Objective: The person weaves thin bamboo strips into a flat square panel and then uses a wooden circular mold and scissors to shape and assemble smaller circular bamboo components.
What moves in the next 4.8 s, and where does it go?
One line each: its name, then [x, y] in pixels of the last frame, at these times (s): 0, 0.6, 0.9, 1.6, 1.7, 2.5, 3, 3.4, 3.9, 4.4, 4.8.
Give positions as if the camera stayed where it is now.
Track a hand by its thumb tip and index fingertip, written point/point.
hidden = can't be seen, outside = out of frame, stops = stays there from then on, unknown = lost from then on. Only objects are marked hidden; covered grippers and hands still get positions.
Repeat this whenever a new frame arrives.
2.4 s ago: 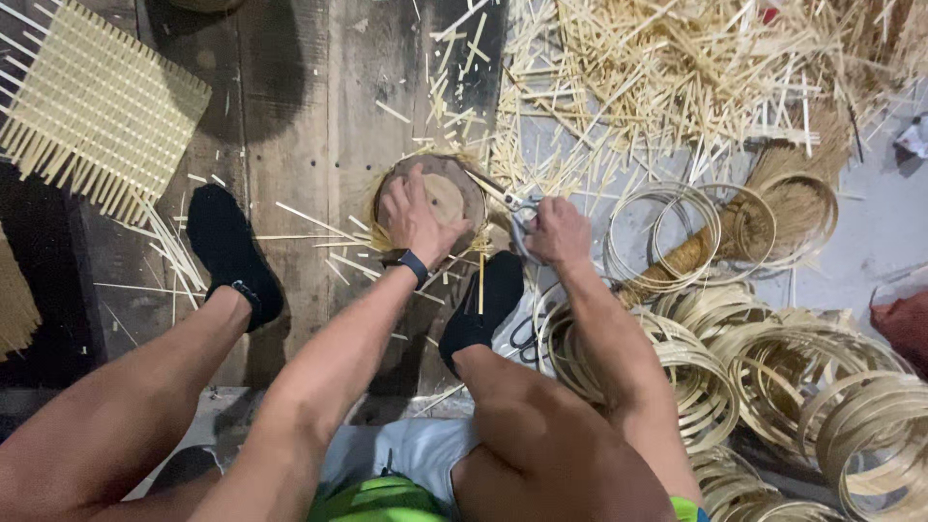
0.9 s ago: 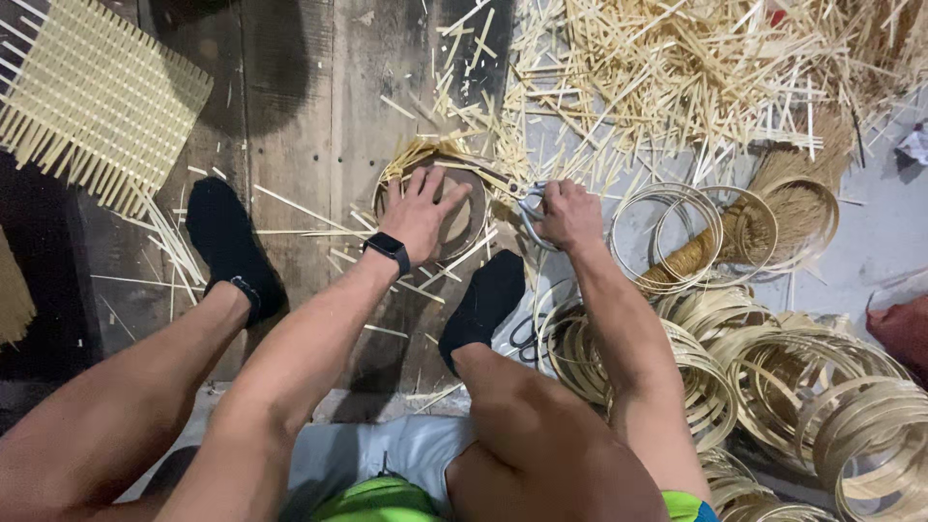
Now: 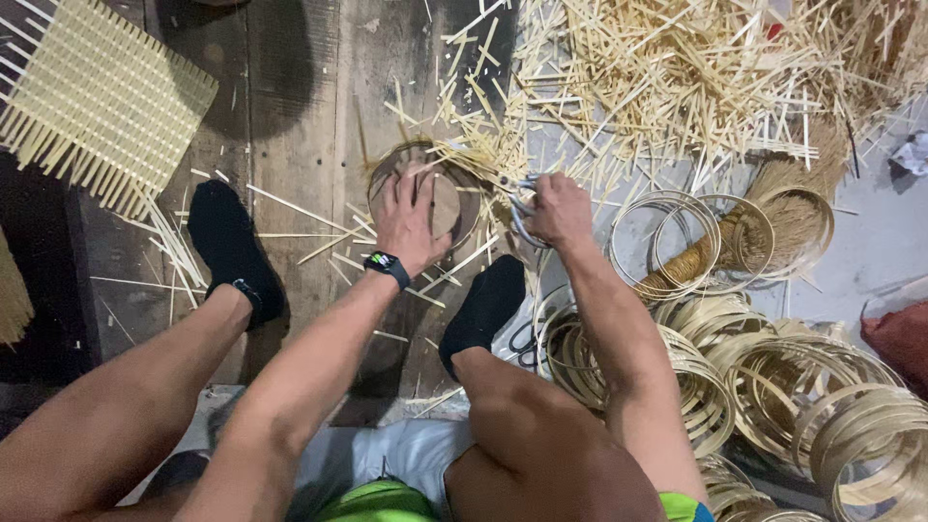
large metal scissors: [510, 187] [509, 189] [515, 197] [492, 179] [493, 185] [569, 159] [591, 160] stops
round wooden mold: [425, 200] [423, 203] [420, 198] [429, 207] [428, 207] [427, 213] [444, 224] [439, 224] [437, 220] [443, 199] [435, 205]
round woven bamboo tray: [425, 200] [423, 201] [421, 198] [429, 207] [427, 207] [426, 214] [442, 225] [437, 224] [437, 222] [443, 201] [431, 206]
left hand: [451, 236]/[426, 169] [433, 251]/[448, 177] [441, 245]/[442, 170] [434, 254]/[460, 191] [427, 257]/[460, 196] [440, 233]/[458, 193] [451, 164]/[441, 165] [421, 153]/[409, 150] [393, 205]/[383, 204] [424, 247]/[430, 244] [398, 244]/[399, 237]
right hand: [521, 206]/[542, 189] [519, 206]/[541, 186] [525, 210]/[545, 184] [518, 208]/[534, 189] [523, 210]/[538, 194] [552, 193]/[572, 182] [484, 210]/[489, 208] [485, 217]/[495, 218] [487, 224]/[488, 219] [473, 236]/[469, 238] [464, 237]/[480, 236]

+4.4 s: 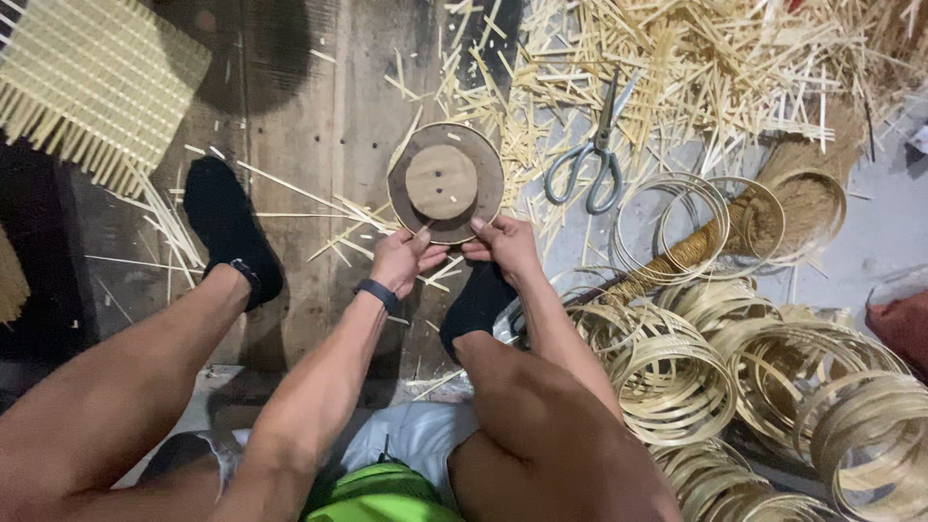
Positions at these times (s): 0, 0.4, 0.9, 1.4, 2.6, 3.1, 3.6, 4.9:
round wooden mold: [445, 181] [436, 188] [477, 171] [462, 162] [454, 160] stops
round woven bamboo tray: [445, 184] [432, 189] [464, 160] [361, 108] outside hidden hidden hidden
square woven bamboo panel: [102, 80] [102, 80] [102, 80] [102, 80] [102, 80] [102, 80] [102, 80] [166, 38]
left hand: [425, 231]/[431, 228] [399, 227]/[400, 220] [444, 179]/[438, 148] [271, 54]/[302, 88] [310, 21]/[327, 7] unknown
right hand: [476, 220]/[471, 223] [466, 221]/[483, 220] [472, 191]/[490, 168] [483, 190]/[474, 181] [481, 225]/[482, 222] [482, 223]/[484, 220] [480, 217]/[482, 215] [497, 210]/[492, 210]

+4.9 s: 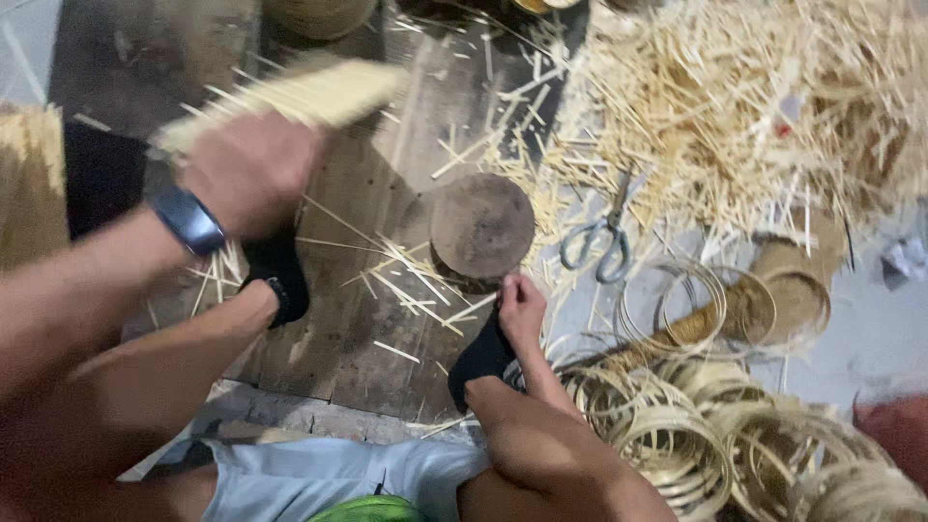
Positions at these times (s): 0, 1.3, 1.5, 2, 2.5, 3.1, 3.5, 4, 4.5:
square woven bamboo panel: [290, 104] [448, 229] [450, 231] [461, 230] stops
thin bamboo ring: [671, 306] [671, 306] [671, 306] [671, 306] [692, 328] [537, 254] [505, 225] [496, 222] [460, 221]
left hand: [306, 161]/[311, 150] [404, 233]/[393, 210] [412, 250]/[405, 201] [441, 302]/[476, 253] [511, 269]/[507, 238] [461, 189]/[486, 195] [423, 151]/[421, 183] [455, 142]/[450, 180] [390, 162]/[397, 166]
right hand: [513, 277]/[508, 276] [494, 258]/[497, 256] [496, 259]/[498, 257] [636, 324]/[654, 313] [674, 323]/[678, 319] [689, 241]/[627, 253] [613, 191]/[580, 233] [603, 210]/[573, 241] [540, 221]/[543, 207]

